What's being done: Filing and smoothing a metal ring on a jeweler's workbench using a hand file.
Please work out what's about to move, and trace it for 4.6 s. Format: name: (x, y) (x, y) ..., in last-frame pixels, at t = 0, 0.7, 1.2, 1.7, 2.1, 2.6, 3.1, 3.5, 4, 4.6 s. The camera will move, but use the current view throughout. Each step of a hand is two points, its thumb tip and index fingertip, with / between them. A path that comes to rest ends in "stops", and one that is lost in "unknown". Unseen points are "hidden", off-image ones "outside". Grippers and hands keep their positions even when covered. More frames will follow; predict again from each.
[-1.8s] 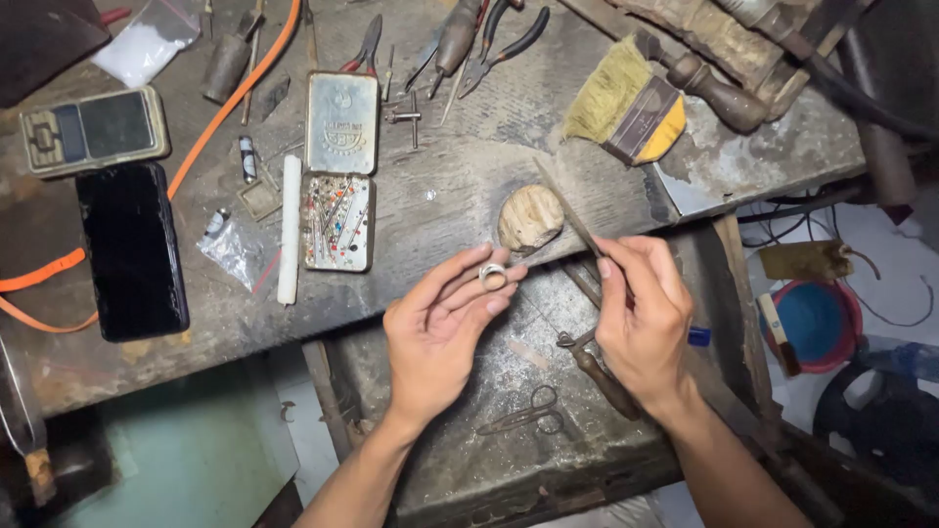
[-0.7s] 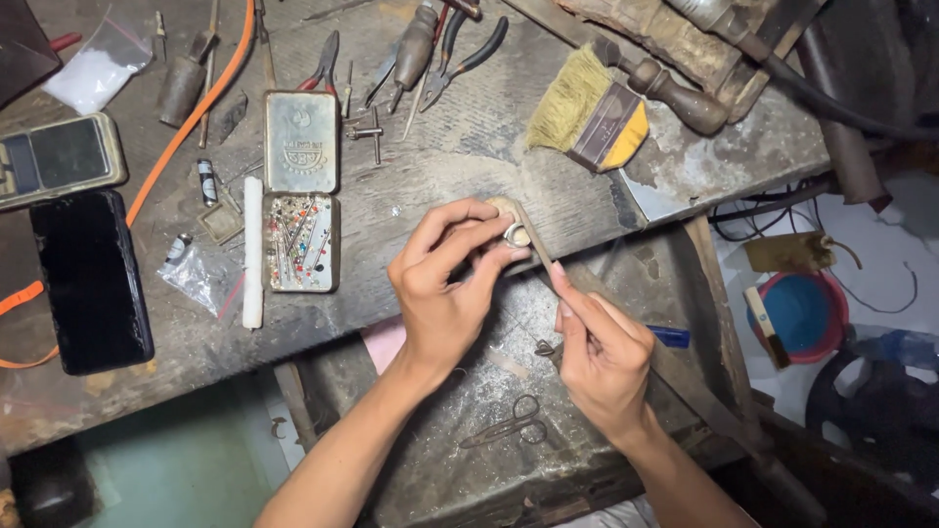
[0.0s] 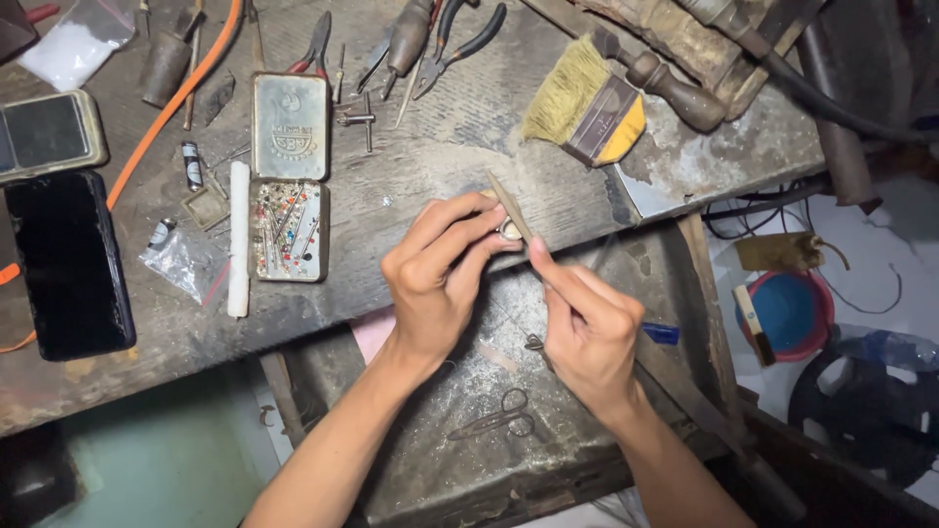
silver metal ring: (511, 229) (510, 229) (511, 229) (511, 229) (511, 230) (511, 228) (500, 236) (489, 239) hidden hidden
red-handled needle file: (531, 241) (539, 251) (522, 229) (519, 219) (521, 228) (517, 216) (548, 197) (508, 159) (501, 153) (494, 157)
long tapered hand file: (254, 21) (254, 21) (254, 21) (254, 21) (254, 21) (254, 21) (254, 21) (254, 21) (254, 21) (339, 24)
left hand: (512, 231)/(505, 214) (514, 234)/(506, 214) (512, 231)/(505, 218) (513, 232)/(506, 216) (511, 231)/(507, 217) (513, 233)/(506, 216) (501, 240)/(503, 216) (485, 245)/(492, 223) (470, 254)/(491, 236) (493, 273)/(506, 260)
right hand: (558, 278)/(530, 249) (565, 291)/(538, 263) (554, 268)/(523, 241) (548, 261)/(519, 236) (550, 268)/(522, 240) (544, 258)/(518, 232) (568, 221)/(551, 203) (520, 176)/(496, 164) (503, 164)/(483, 147) (257, 19)/(232, 38)

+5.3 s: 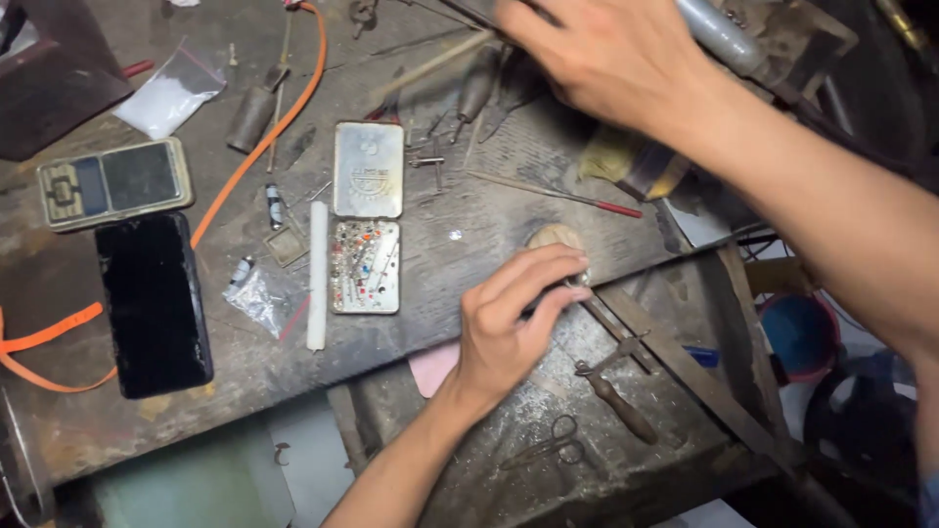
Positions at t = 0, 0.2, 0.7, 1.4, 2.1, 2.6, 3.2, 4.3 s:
silver metal ring: (581, 279) (586, 254) (598, 247) stops
long tapered hand file: (563, 83) (609, 85) (630, 290) (605, 275) (616, 281) (619, 286) (612, 269) (580, 225)
left hand: (588, 285)/(582, 265) (600, 268)/(592, 234) (606, 263)/(597, 205) (593, 256)/(597, 211) (590, 250)/(589, 213) (593, 255)/(594, 206) (594, 255)/(595, 205) (592, 250)/(593, 218)

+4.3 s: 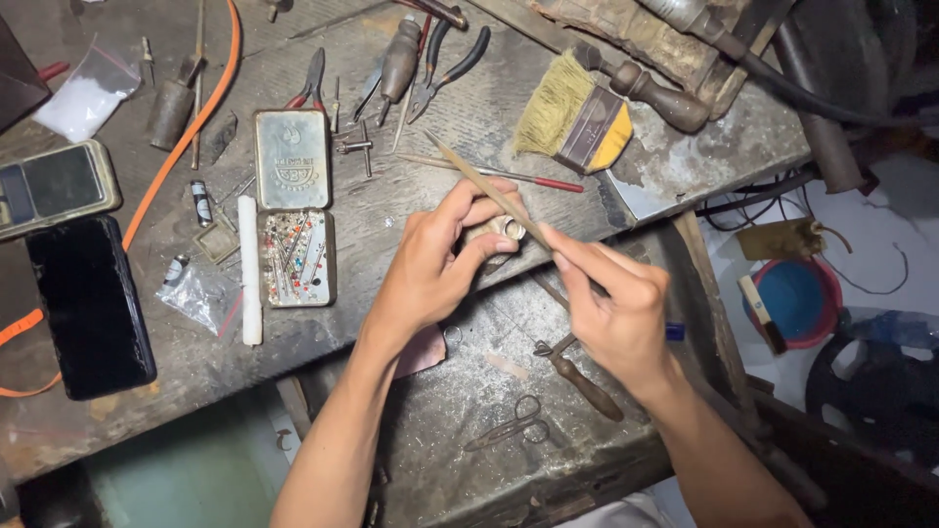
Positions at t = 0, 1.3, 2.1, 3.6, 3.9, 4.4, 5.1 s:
long tapered hand file: (508, 207) (551, 271) (520, 231) (549, 263) (499, 198) (500, 193) (556, 270)
right hand: (562, 261)/(553, 230) (586, 308)/(575, 282) (568, 283)/(558, 255) (587, 305)/(577, 276) (559, 254)/(545, 226) (559, 253)/(547, 222) (591, 307)/(571, 283)

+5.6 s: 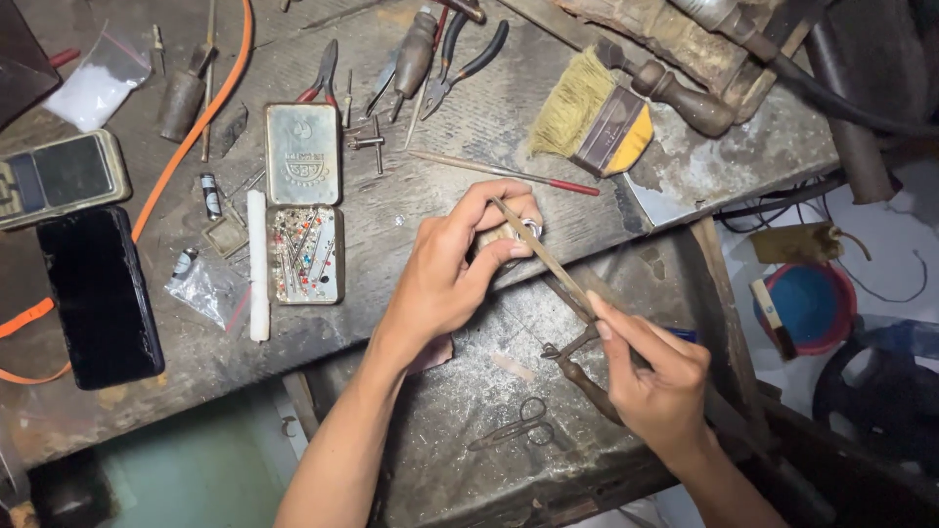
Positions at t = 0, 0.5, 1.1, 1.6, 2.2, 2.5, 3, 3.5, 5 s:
long tapered hand file: (566, 280) (556, 204) (593, 251) (573, 280) (541, 248) (544, 246) (532, 234) (528, 218) (526, 214)
left hand: (527, 245)/(526, 194) (536, 255)/(517, 197) (538, 246)/(545, 219) (534, 253)/(517, 174) (524, 241)/(522, 188) (523, 240)/(522, 199) stops
right hand: (598, 315)/(580, 295) (603, 277)/(605, 231) (631, 312)/(636, 277) (602, 320)/(596, 295) (576, 296)/(571, 267) (577, 293)/(571, 265) (572, 288)/(564, 258) (580, 283)/(561, 258) (562, 280)/(562, 247)

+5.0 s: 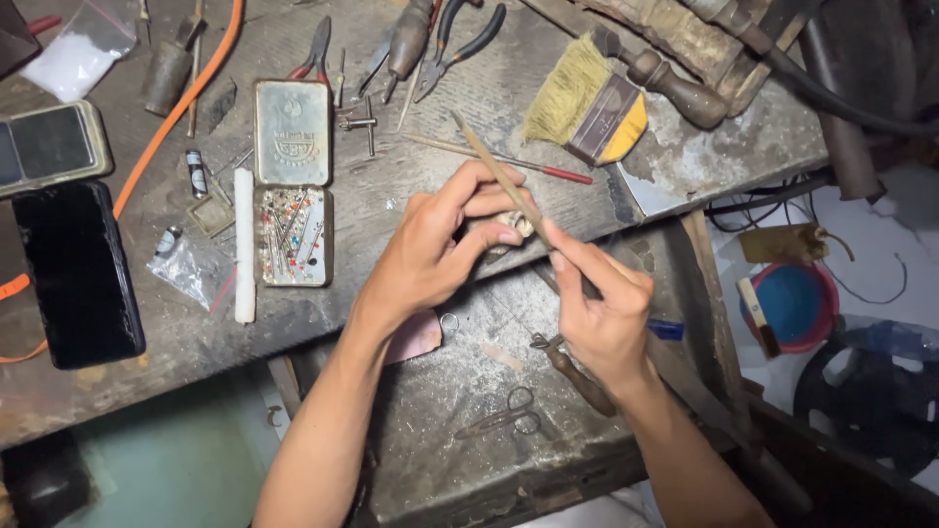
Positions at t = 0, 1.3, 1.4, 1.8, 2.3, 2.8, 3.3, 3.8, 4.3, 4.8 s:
long tapered hand file: (518, 199) (541, 249) (519, 205) (540, 234) (541, 243) (537, 232) (526, 218) stops
right hand: (554, 267)/(554, 234) (568, 298)/(567, 268) (557, 269)/(555, 237) (571, 287)/(569, 257) (570, 285)/(565, 255) (569, 283)/(566, 251) (563, 271)/(559, 239) stops

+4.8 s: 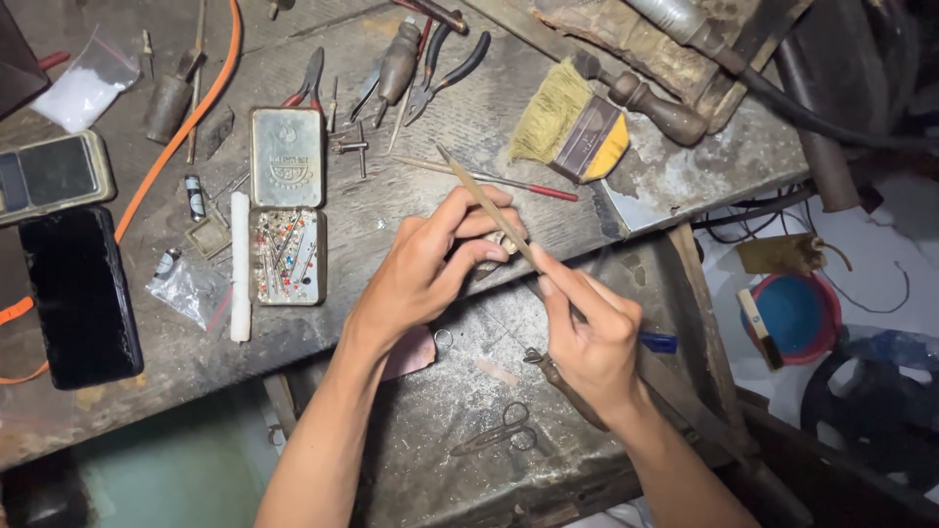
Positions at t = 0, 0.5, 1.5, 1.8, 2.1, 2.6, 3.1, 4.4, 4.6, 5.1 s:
long tapered hand file: (508, 230) (511, 233) (524, 251) (516, 235) (549, 297) (550, 289) (551, 291) (525, 253) (547, 297) (547, 289)
right hand: (548, 284)/(540, 253) (547, 289)/(542, 257) (553, 300)/(551, 270) (550, 289)/(546, 258) (566, 326)/(564, 297) (568, 318)/(565, 290) (568, 321)/(564, 291) (554, 302)/(552, 270) (561, 328)/(563, 298) (566, 321)/(563, 290)

